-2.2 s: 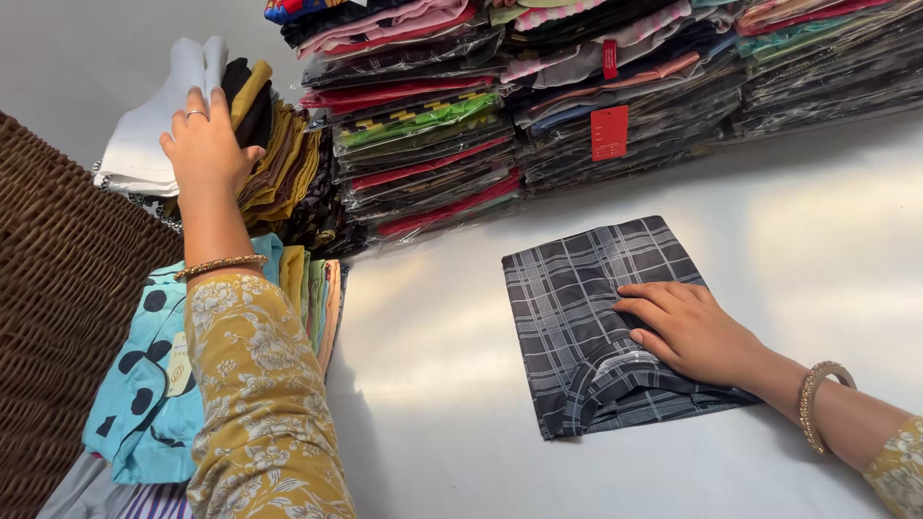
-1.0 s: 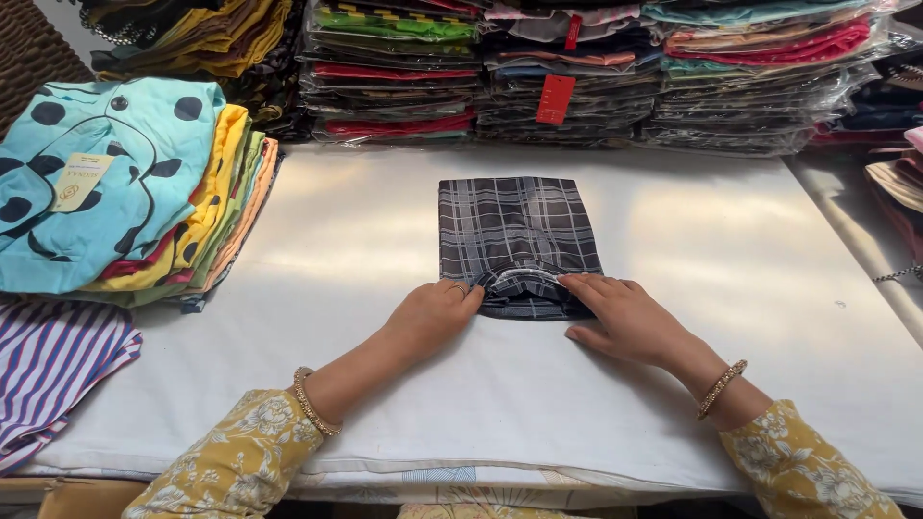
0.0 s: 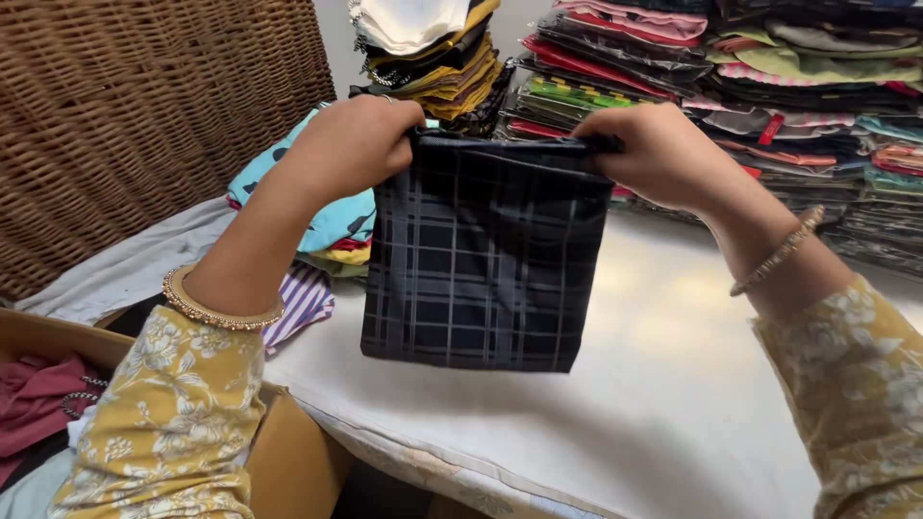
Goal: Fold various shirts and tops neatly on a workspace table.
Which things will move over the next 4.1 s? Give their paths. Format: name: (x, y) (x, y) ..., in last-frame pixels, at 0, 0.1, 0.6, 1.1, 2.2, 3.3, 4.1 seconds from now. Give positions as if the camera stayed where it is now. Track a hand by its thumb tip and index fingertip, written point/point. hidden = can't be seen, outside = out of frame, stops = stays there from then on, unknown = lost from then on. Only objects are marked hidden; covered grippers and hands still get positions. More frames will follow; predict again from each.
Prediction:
dark plaid t-shirt: (487, 252) (446, 160) (363, 153) (360, 162) (405, 162) stops
left hand: (401, 139)/(410, 123) (345, 73)/(348, 63) (275, 189)/(289, 182) (255, 197)/(287, 189) (430, 159)/(410, 130) (294, 167)/(280, 171) (369, 161)/(342, 140)
right hand: (593, 160)/(579, 136) (542, 83)/(522, 51) (385, 228)/(363, 201) (384, 266)/(379, 220) (601, 352)/(590, 321) stops

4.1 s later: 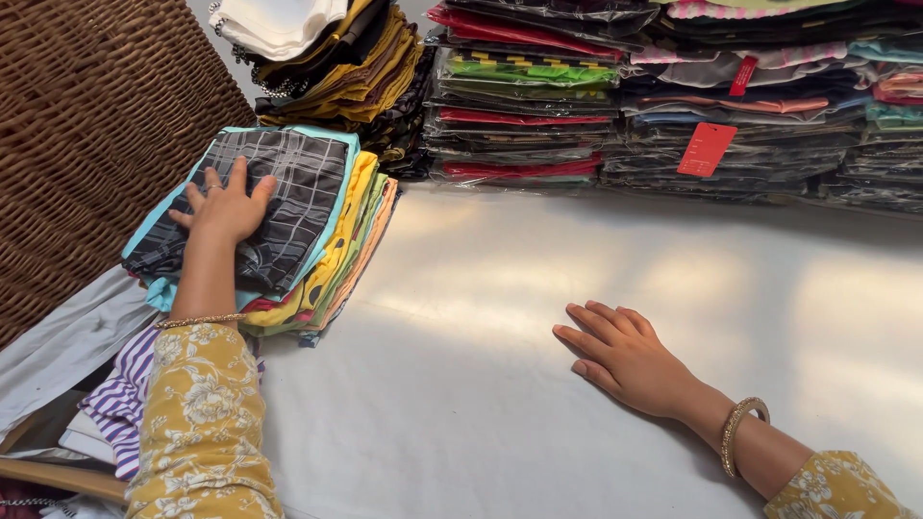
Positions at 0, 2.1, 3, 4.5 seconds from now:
pale green button-up shirt: hidden hidden (611, 351) (543, 318)
right hand: (577, 365)/(557, 326) (579, 361)/(560, 326) (701, 347)/(674, 283) (624, 329)/(625, 276)

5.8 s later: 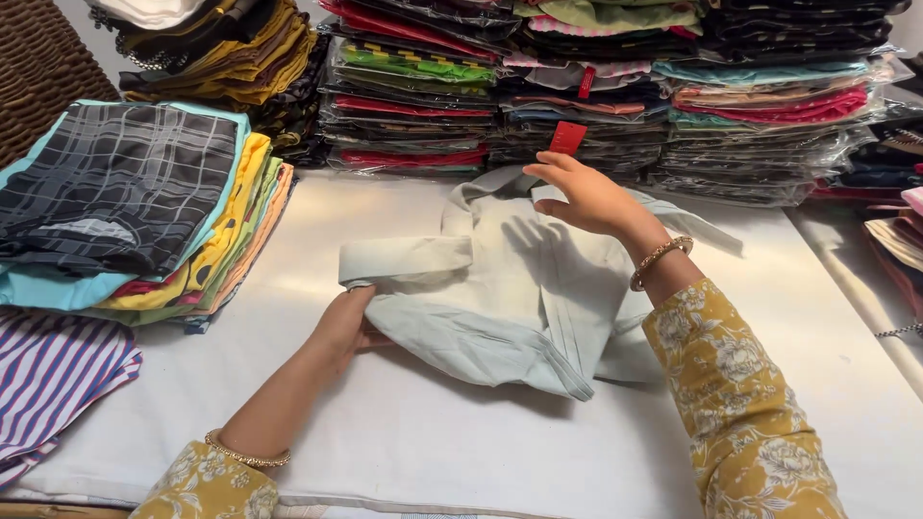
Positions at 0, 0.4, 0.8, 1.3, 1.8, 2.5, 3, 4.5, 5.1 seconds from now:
pale green button-up shirt: (512, 296) (494, 292) (498, 292) (513, 335) (526, 356) (558, 374) (529, 351) (524, 339) (532, 355)
left hand: (375, 281)/(395, 295) (372, 293)/(376, 299) (378, 298)/(388, 310) (329, 293)/(349, 324) (358, 308)/(345, 263) (372, 316)/(375, 309) (390, 257)/(389, 246) (414, 220)/(405, 212) (422, 213)/(417, 210)
right hand: (536, 211)/(526, 166) (578, 360)/(551, 327) (607, 375)/(577, 343) outside (641, 333)/(654, 299) (679, 342)/(676, 319) (620, 247)/(627, 230) (666, 214)/(668, 212) (626, 224)/(616, 209)

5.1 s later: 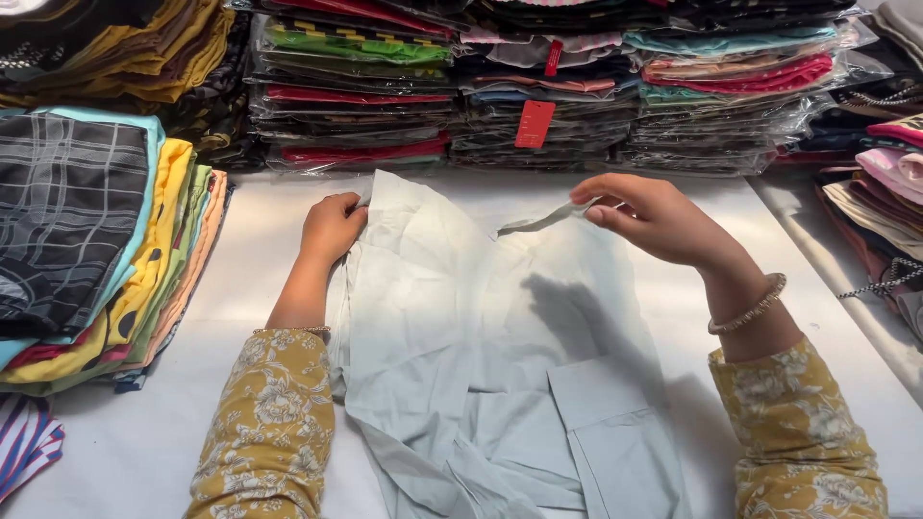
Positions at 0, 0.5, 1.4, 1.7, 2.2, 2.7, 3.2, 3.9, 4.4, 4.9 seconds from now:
pale green button-up shirt: (498, 353) (492, 348) (479, 365) (485, 362) (489, 354) (486, 364) (486, 364) (486, 364) (496, 355) (487, 351)
left hand: (367, 210)/(361, 207) (354, 200)/(358, 196) (343, 247)/(363, 235) (359, 212)/(357, 198) (357, 216)/(360, 187) (446, 232)/(442, 209) (395, 235)/(377, 207) (320, 295)/(303, 254) (320, 317)/(300, 259) (322, 322)/(305, 264)
right hand: (591, 217)/(578, 200) (591, 215)/(590, 202) (601, 240)/(588, 243) (588, 234)/(591, 226) (592, 213)/(604, 206) (500, 248)/(495, 217) (556, 236)/(560, 210) (642, 406)/(622, 341) outside outside

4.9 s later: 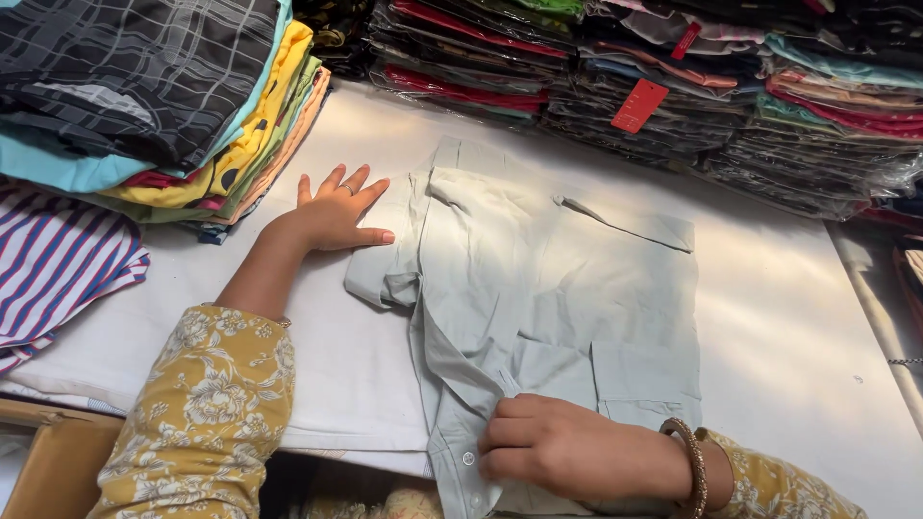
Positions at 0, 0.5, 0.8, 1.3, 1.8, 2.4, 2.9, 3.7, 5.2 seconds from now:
pale green button-up shirt: (541, 310) (550, 319) (550, 318) (529, 317) (534, 316) (533, 316) (531, 296) (545, 308) (541, 245)
left hand: (390, 241)/(383, 183) (474, 167)/(481, 167) (445, 137)/(464, 162) (456, 178)/(458, 166) (482, 185)/(491, 161) (509, 238)/(517, 204) (433, 202)/(436, 168) (401, 236)/(417, 256) (405, 245)/(415, 251)
right hand: (522, 479)/(495, 472) (666, 486)/(679, 505) (846, 283)/(831, 294) (736, 240)/(733, 220) (722, 242)/(721, 225) (617, 253)/(610, 224) (619, 358)/(603, 302) unknown

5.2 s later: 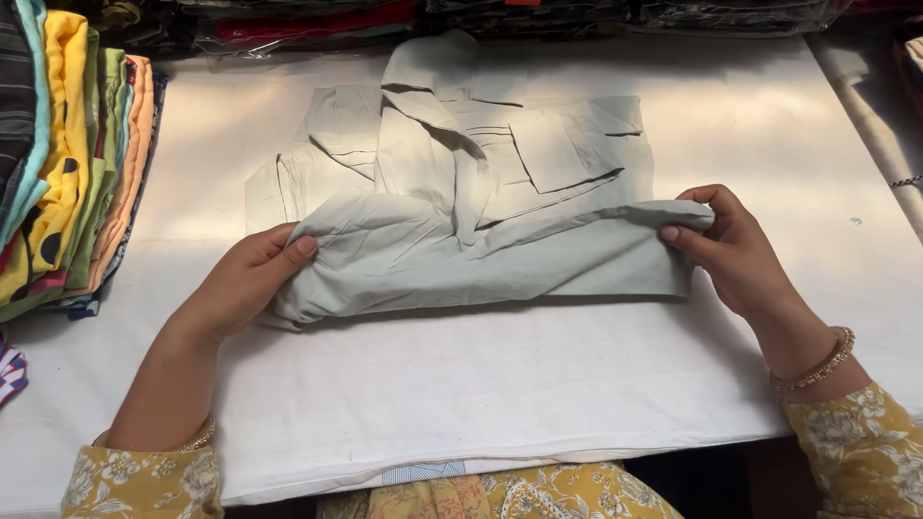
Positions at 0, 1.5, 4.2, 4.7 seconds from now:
pale green button-up shirt: (469, 202) (480, 232) (514, 241) (500, 230)
left hand: (314, 246)/(336, 245) (347, 258)/(328, 260) (347, 286)/(338, 254) (323, 326)/(309, 265)
right hand: (674, 234)/(675, 217) (633, 208)/(631, 201) (743, 210)/(741, 203) (755, 235)/(749, 229)

